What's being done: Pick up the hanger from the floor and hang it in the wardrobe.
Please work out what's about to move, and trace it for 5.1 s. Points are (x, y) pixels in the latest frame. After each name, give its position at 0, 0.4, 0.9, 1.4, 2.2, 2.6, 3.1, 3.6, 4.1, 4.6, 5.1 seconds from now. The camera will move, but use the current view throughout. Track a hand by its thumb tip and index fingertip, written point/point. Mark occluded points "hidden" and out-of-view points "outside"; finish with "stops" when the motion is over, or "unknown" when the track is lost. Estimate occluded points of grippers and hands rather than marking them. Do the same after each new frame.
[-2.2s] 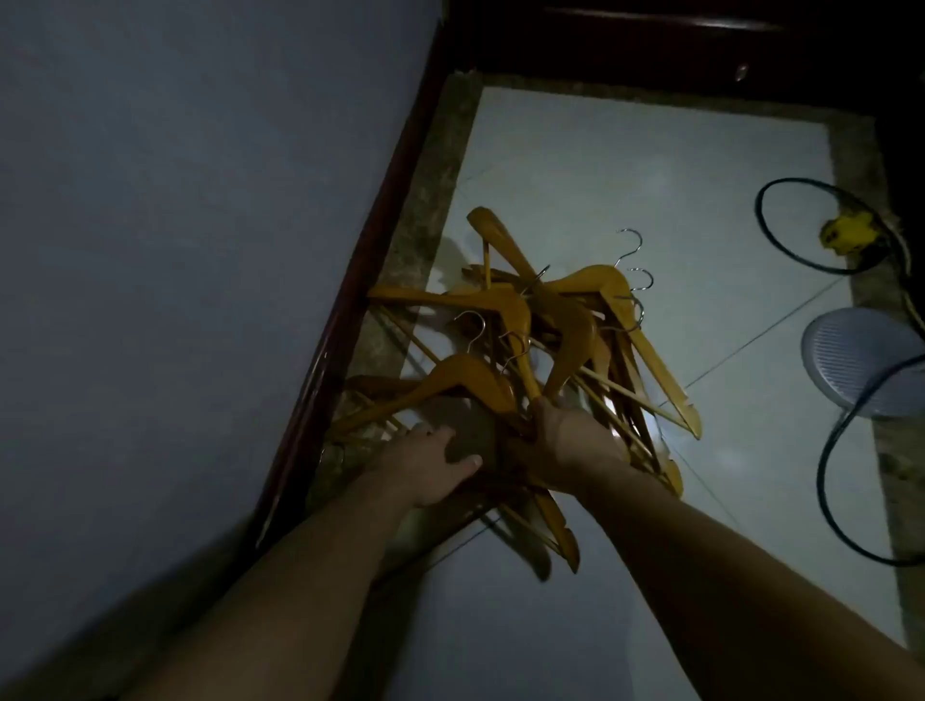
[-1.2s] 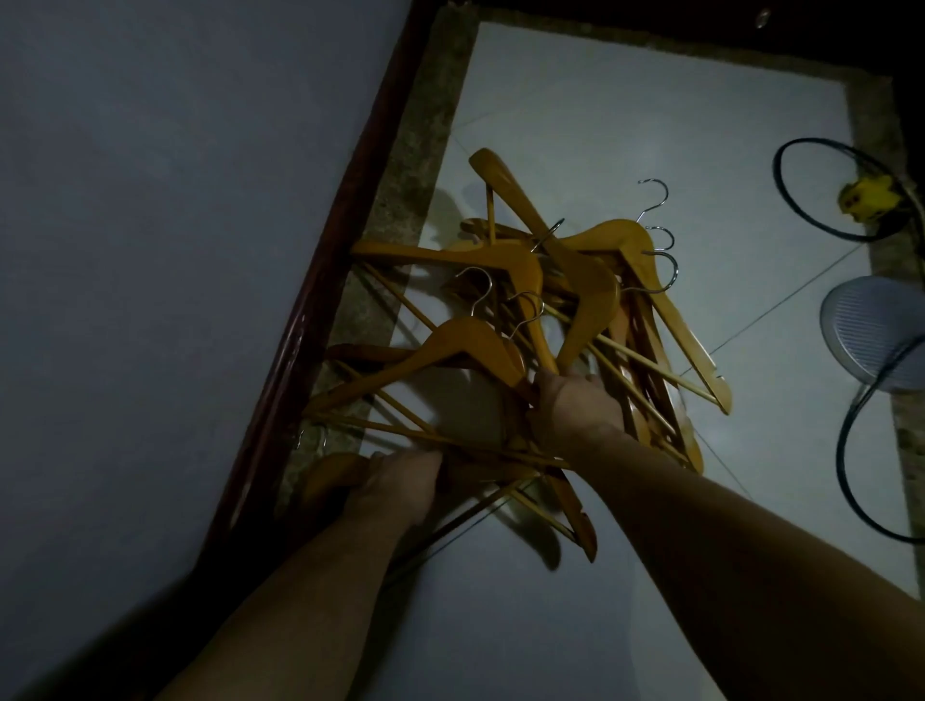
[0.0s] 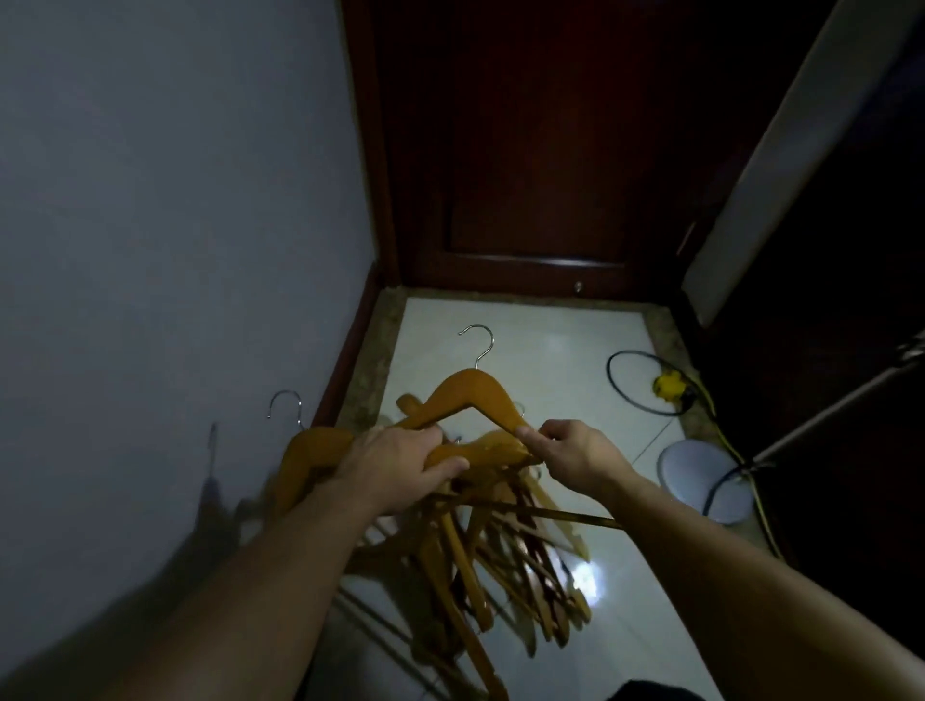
wooden hanger with metal hook: (471, 396) (515, 190) outside hidden hidden hidden hidden hidden hidden hidden hidden
wooden hanger with metal hook: (321, 454) (302, 228) hidden hidden hidden hidden hidden hidden hidden hidden hidden
left hand: (465, 454)/(434, 464) (519, 262)/(470, 270) outside unknown
right hand: (521, 420)/(534, 456) (586, 218)/(602, 280) outside unknown

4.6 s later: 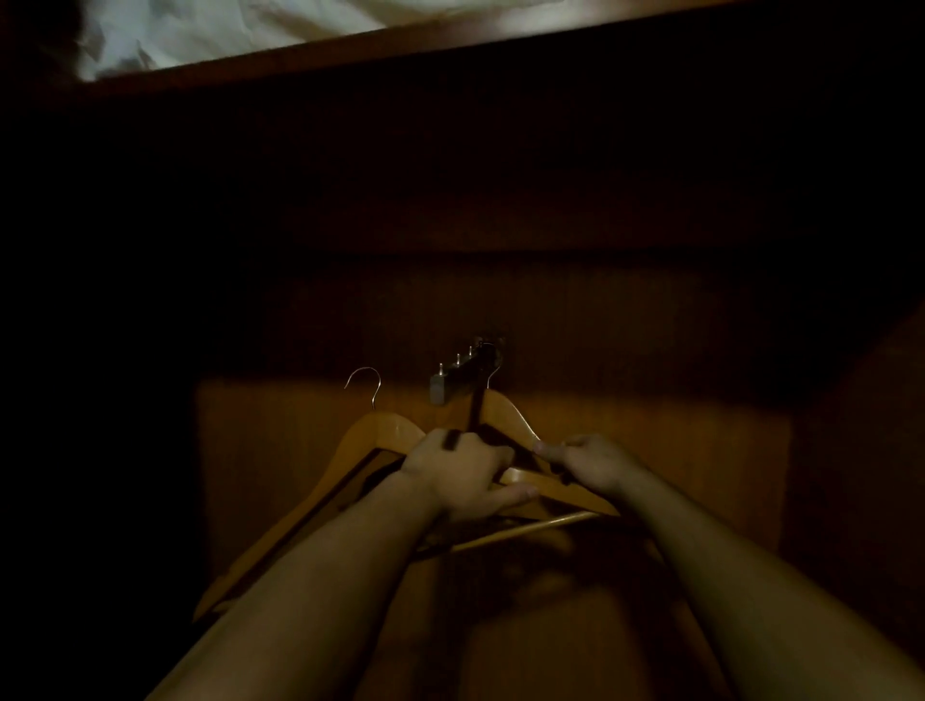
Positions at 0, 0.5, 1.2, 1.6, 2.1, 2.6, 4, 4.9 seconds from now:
wooden hanger with metal hook: (490, 413) (487, 420) (464, 439) stops
wooden hanger with metal hook: (380, 437) (368, 444) (353, 486) (306, 479) (363, 439) (511, 437) (493, 408) (490, 412)
left hand: (537, 483)/(500, 477) (538, 494)/(498, 483) (406, 535)/(404, 457) (274, 511)/(264, 472) (286, 484)/(271, 534) (433, 462)/(390, 510) (447, 421)/(436, 442) (448, 422)/(422, 440)
right hand: (533, 441)/(543, 468) (523, 437)/(544, 457) (519, 504)/(576, 571) (485, 508)/(536, 580) (547, 540)/(603, 567) (556, 485)/(609, 523) (532, 412)/(547, 454) (522, 422)/(547, 436)

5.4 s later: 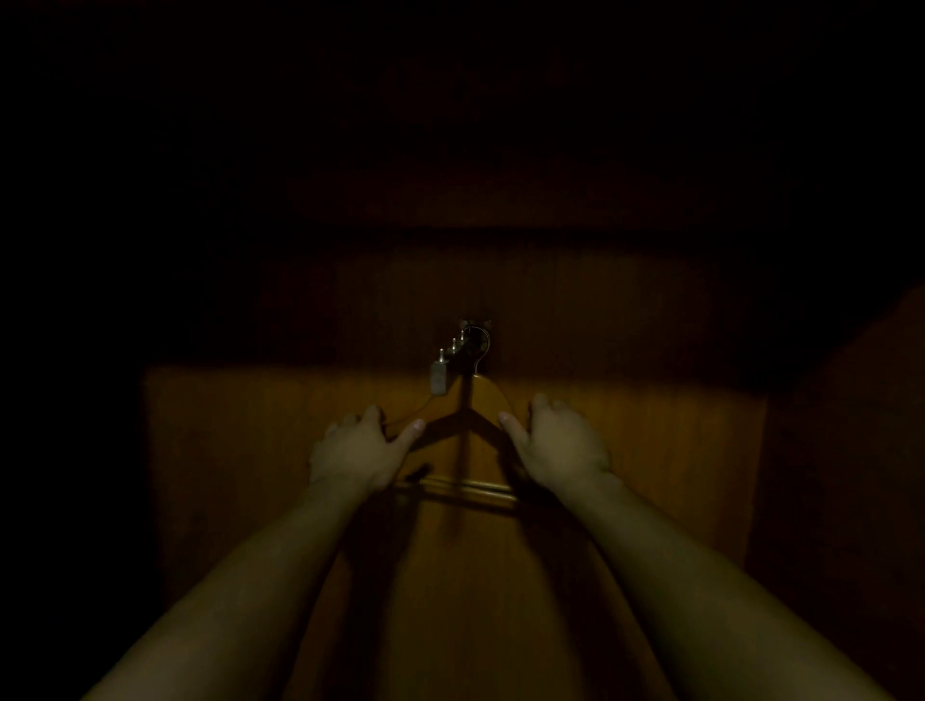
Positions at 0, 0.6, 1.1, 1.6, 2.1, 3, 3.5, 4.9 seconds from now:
wooden hanger with metal hook: (474, 399) (462, 426) (462, 426) (462, 426) (462, 426) hidden hidden hidden
left hand: (419, 419)/(379, 418) (318, 454)/(274, 434) (240, 502)/(171, 445) outside unknown
right hand: (503, 410)/(531, 413) (385, 453)/(439, 441) (300, 521)/(387, 482) outside/(144, 655) unknown

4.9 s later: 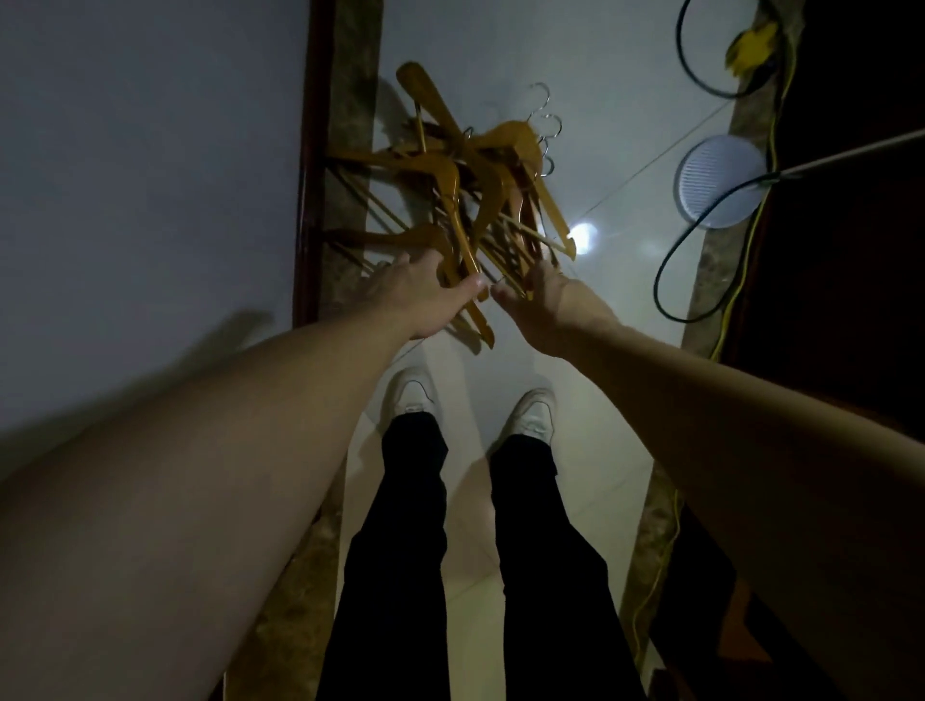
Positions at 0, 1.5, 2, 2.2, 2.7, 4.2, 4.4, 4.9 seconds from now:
darker wooden hanger with metal hook: (429, 243) (434, 243) (423, 228) (410, 207) outside hidden hidden hidden
glossy wooden hanger with metal hook: (439, 171) (444, 171) (459, 169) (462, 143) outside hidden hidden hidden
left hand: (483, 276)/(443, 262) (458, 266)/(452, 270) (447, 257)/(443, 264) (440, 238)/(436, 250) (468, 60)/(449, 78) unknown
right hand: (485, 281)/(515, 290) (462, 271)/(472, 266) (468, 290)/(478, 275) (478, 289)/(486, 268) (540, 206)/(557, 186) unknown

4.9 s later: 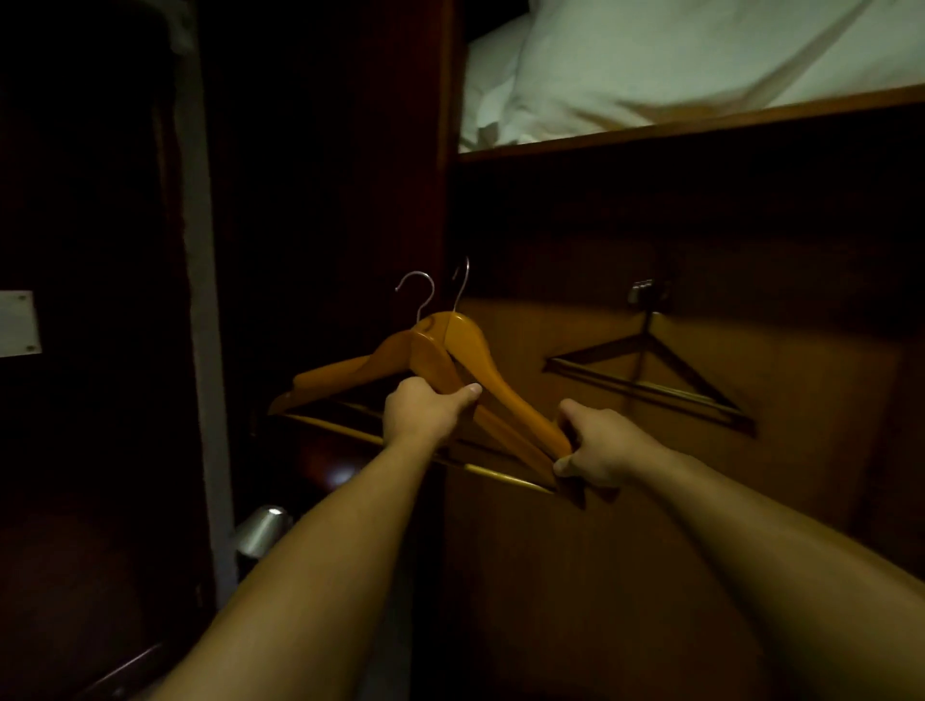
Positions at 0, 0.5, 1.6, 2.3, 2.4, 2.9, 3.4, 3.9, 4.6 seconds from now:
darker wooden hanger with metal hook: (418, 358) (618, 355) (653, 325) (644, 314) (643, 313) (639, 323) (635, 329) (634, 328) (624, 337)
glossy wooden hanger with metal hook: (455, 337) (660, 338) (693, 316) (707, 307) (709, 309) (708, 322) (713, 318) (739, 306) (747, 309)
left hand: (481, 380)/(458, 401) (668, 382)/(648, 390) (689, 337)/(680, 348) (675, 323)/(666, 330) (674, 322)/(666, 330) (671, 328)/(665, 336) (664, 335)/(658, 347) (660, 339)/(631, 348) (720, 335)/(681, 316)
right hand: (552, 465)/(555, 429) (765, 479)/(754, 428) (770, 413)/(769, 389) (771, 403)/(768, 382) (774, 402)/(771, 381) (785, 416)/(775, 396) (785, 417)/(780, 394) (821, 412)/(824, 386) (853, 417)/(855, 386)

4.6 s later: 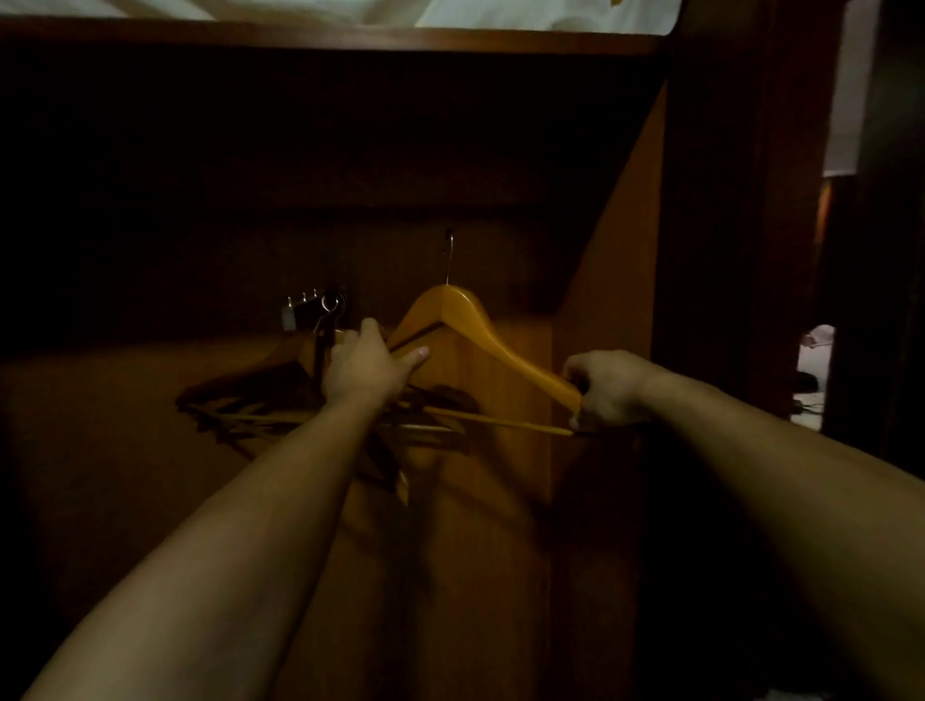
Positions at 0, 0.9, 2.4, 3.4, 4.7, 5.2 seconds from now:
glossy wooden hanger with metal hook: (448, 312) (586, 342) (392, 384) (439, 344) (335, 335) (336, 345)
left hand: (427, 348)/(378, 330) (573, 370)/(534, 355) (395, 245)/(392, 241) (404, 394)/(402, 411) (312, 349)/(299, 380) (312, 359)/(305, 386)
right hand: (573, 420)/(561, 381) (819, 536)/(778, 463) (654, 509)/(610, 454) (525, 405)/(532, 376) (378, 353)/(374, 326) (373, 363)/(371, 339)

